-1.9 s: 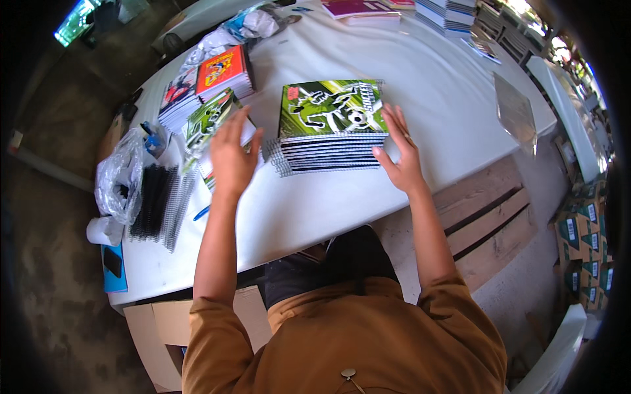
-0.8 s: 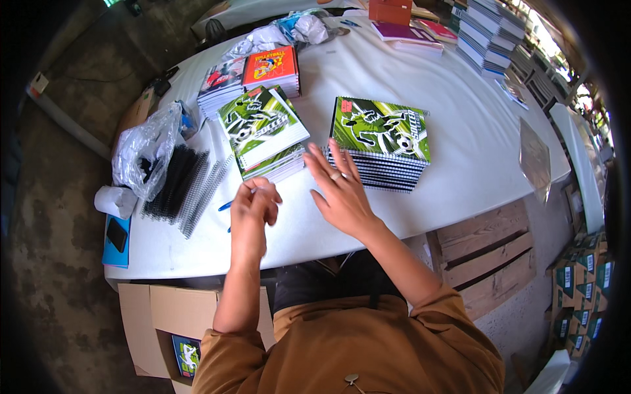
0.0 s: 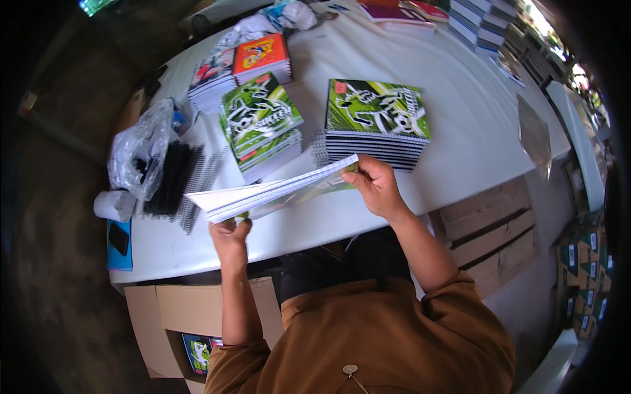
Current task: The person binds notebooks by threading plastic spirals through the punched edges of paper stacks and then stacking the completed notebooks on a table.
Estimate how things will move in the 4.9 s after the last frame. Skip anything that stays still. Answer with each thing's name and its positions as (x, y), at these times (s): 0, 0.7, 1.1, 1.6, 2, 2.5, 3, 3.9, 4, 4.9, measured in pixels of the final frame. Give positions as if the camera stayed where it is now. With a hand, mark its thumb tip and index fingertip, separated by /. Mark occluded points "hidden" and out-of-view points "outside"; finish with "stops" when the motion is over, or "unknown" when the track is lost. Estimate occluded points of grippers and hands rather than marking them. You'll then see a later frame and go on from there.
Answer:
green soccer notebook: (278, 193) (320, 197) (315, 206) (314, 200) (315, 196) (317, 194) (317, 200) (317, 203) (318, 204) (314, 212)
black plastic spiral coil: hidden hidden hidden hidden (197, 175) (227, 222) (229, 226) (242, 191) (248, 192) (235, 190)
left hand: (249, 220)/(233, 200) (289, 218)/(283, 206) (288, 217)/(282, 208) (213, 178)/(204, 175) (195, 168)/(196, 168) (248, 181)/(251, 199) (243, 172)/(242, 193) (257, 197)/(256, 178) (255, 195)/(255, 182) (295, 222)/(256, 183)
right hand: (341, 175)/(338, 169) (358, 190)/(364, 169) (338, 209)/(339, 201) (345, 198)/(337, 185) (349, 192)/(341, 179) (350, 192)/(343, 177) (353, 201)/(339, 186) (349, 207)/(343, 196) (350, 208)/(343, 196) (346, 218)/(336, 200)

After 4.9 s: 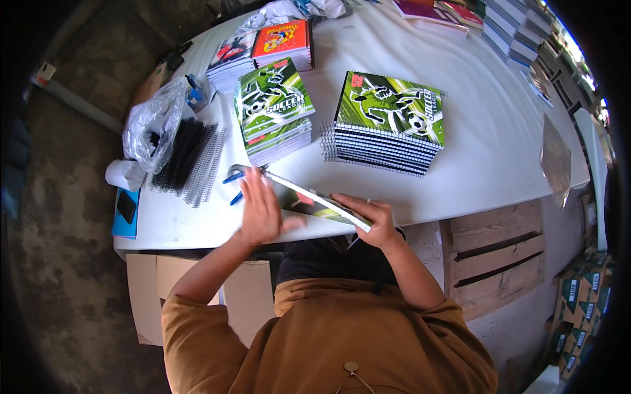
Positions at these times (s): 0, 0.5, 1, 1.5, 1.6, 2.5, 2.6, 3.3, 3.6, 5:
green soccer notebook: (315, 204) (310, 220) (314, 222) (315, 210) (316, 218) (320, 227) (301, 205) (341, 176) (364, 33) (388, 102)
green soccer notebook: (274, 97) (274, 97) (274, 97) (274, 97) (274, 97) (274, 97) (274, 97) (274, 97) (274, 97) (312, 201)
black plastic spiral coil: (242, 171) (234, 191) (245, 187) (267, 180) (257, 193) (299, 199) (298, 192) (355, 138) (394, 37) (393, 78)
left hand: (298, 211)/(263, 167) (289, 228)/(232, 179) (309, 244)/(272, 207) (328, 253)/(308, 203) (329, 235)/(314, 205) (348, 244)/(336, 209) (349, 269)/(337, 218) (312, 152)/(266, 119) (368, 97)/(365, 87) (274, 220)/(256, 185)
right hand: (349, 215)/(340, 195) (340, 225)/(331, 210) (341, 228)/(335, 212) (338, 228)/(332, 210) (338, 225)/(333, 205) (329, 231)/(316, 207) (328, 228)/(321, 202) (392, 178)/(398, 152) (469, 130)/(457, 111) (337, 210)/(331, 201)

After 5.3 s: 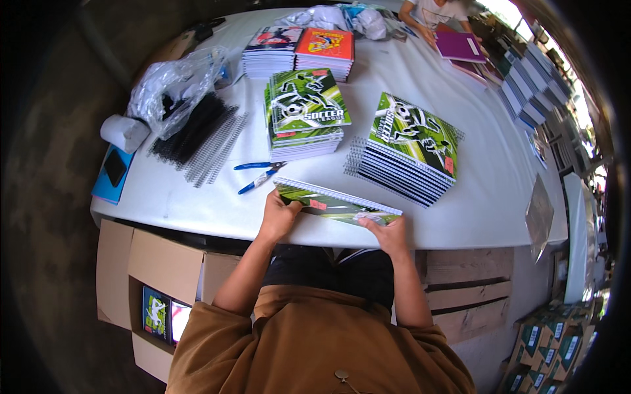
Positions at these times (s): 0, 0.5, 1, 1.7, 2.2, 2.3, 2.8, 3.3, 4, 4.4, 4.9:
green soccer notebook: (335, 206) (335, 205) (335, 202) (334, 202) (333, 208) (334, 210) (333, 209) (330, 214) (325, 220) (327, 233) (329, 227)
black plastic spiral coil: hidden (225, 146) (234, 187) (244, 184) (262, 175) (269, 171) (271, 173) (270, 172) (248, 162) (269, 185) (289, 179)
left hand: (302, 208)/(305, 189) (232, 137)/(225, 136) (270, 169)/(271, 173) (275, 161)/(270, 185) (283, 181)/(285, 166) (281, 178)/(285, 161) (281, 186)/(286, 169) (282, 188)/(290, 165) (305, 235)/(274, 173) (311, 259)/(310, 207) (333, 259)/(330, 215)
right hand: (363, 216)/(367, 205) (366, 210)/(363, 196) (368, 210)/(366, 197) (365, 218)/(362, 202) (366, 220)/(364, 204) (365, 222)/(364, 205) (366, 224)/(363, 209) (362, 229)/(360, 211) (347, 238)/(351, 219) (355, 239)/(358, 222) (354, 238)/(359, 221)

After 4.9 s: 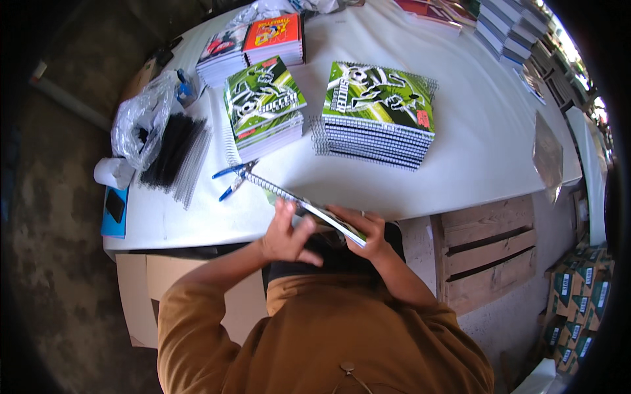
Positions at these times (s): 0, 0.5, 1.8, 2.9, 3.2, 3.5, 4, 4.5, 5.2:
green soccer notebook: (314, 214) (317, 224) (303, 199) (341, 235) (348, 229) (364, 225) (408, 162) (386, 92) (383, 96)
black plastic spiral coil: (253, 178) (262, 186) (320, 187) (349, 203) (360, 190) (374, 177) (416, 131) (383, 124) (372, 122)
left hand: (321, 246)/(298, 205) (319, 240)/(295, 193) (364, 237)/(365, 194) (357, 208)/(359, 200) (370, 202)/(370, 191) (383, 200)/(381, 188) (328, 150)/(329, 122) (331, 98)/(325, 92) (283, 120)/(272, 95)
right hand: (334, 222)/(332, 204) (329, 228)/(325, 210) (328, 223)/(327, 203) (330, 219)/(329, 199) (339, 214)/(336, 195) (353, 209)/(352, 185) (429, 164)/(431, 140) (439, 123)/(430, 112) (446, 164)/(455, 149)

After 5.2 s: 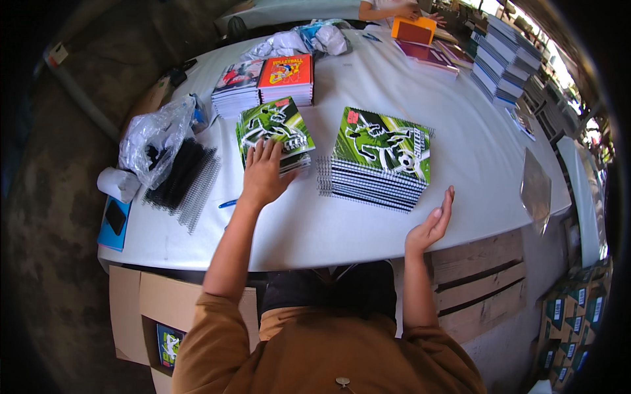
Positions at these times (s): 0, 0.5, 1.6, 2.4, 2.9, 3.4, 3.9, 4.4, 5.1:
green soccer notebook: (276, 130) (305, 233) (328, 227) (330, 226) (330, 229) (329, 243) (328, 246) (327, 236) (323, 241)
black plastic spiral coil: hidden hidden (214, 194) (235, 216) (243, 219) (236, 235) (242, 231) (248, 208) (253, 207)
left hand: (292, 160)/(284, 136) (303, 274)/(308, 261) (215, 178)/(207, 178) (256, 196)/(258, 202) (271, 201)/(268, 212) (267, 204)/(265, 216) (268, 224)/(273, 220) (271, 219)/(270, 207) (270, 220)/(271, 206)
right hand: (437, 207)/(446, 192) (326, 264)/(317, 246) (358, 235)/(354, 222) (360, 232)/(357, 217) (358, 237)/(354, 222) (360, 250)/(352, 237) (358, 253)/(350, 242) (358, 244)/(351, 230) (355, 252)/(346, 234)

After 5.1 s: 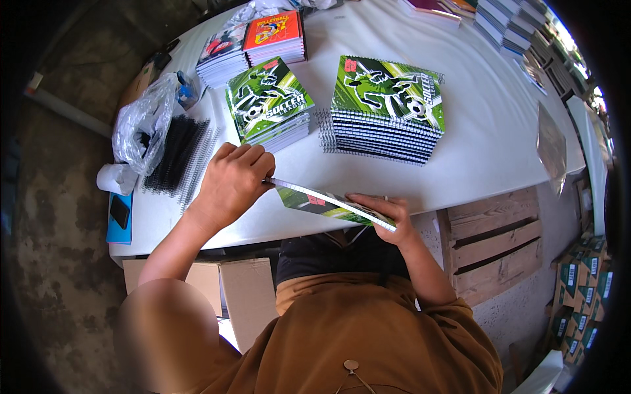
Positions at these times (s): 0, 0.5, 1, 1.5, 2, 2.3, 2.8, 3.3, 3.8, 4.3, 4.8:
green soccer notebook: (329, 204) (326, 207) (321, 209) (313, 211) (320, 223) (320, 225) (318, 223) (309, 208) (327, 222) (317, 232) (443, 53)
black plastic spiral coil: (246, 177) (237, 172) (242, 179) (214, 167) (224, 176) (240, 193) (259, 194) (277, 187) (286, 191) (301, 210) (511, 63)
left hand: (268, 189)/(267, 172) (278, 193)/(268, 164) (263, 190)/(262, 173) (300, 232)/(255, 176) (308, 250)/(274, 222) (306, 237)/(260, 217) (327, 256)/(302, 226) (336, 273)/(328, 229) (357, 251)/(335, 211) (343, 224)/(345, 211) (343, 39)/(282, 9)
right hand: (366, 213)/(354, 194) (359, 212)/(352, 199) (352, 215)/(343, 200) (348, 221)/(341, 203) (342, 229)/(336, 213) (340, 235)/(334, 218) (340, 230)/(333, 211) (330, 225)/(325, 203) (320, 228)/(317, 203) (328, 223)/(326, 208) (503, 100)/(511, 88)

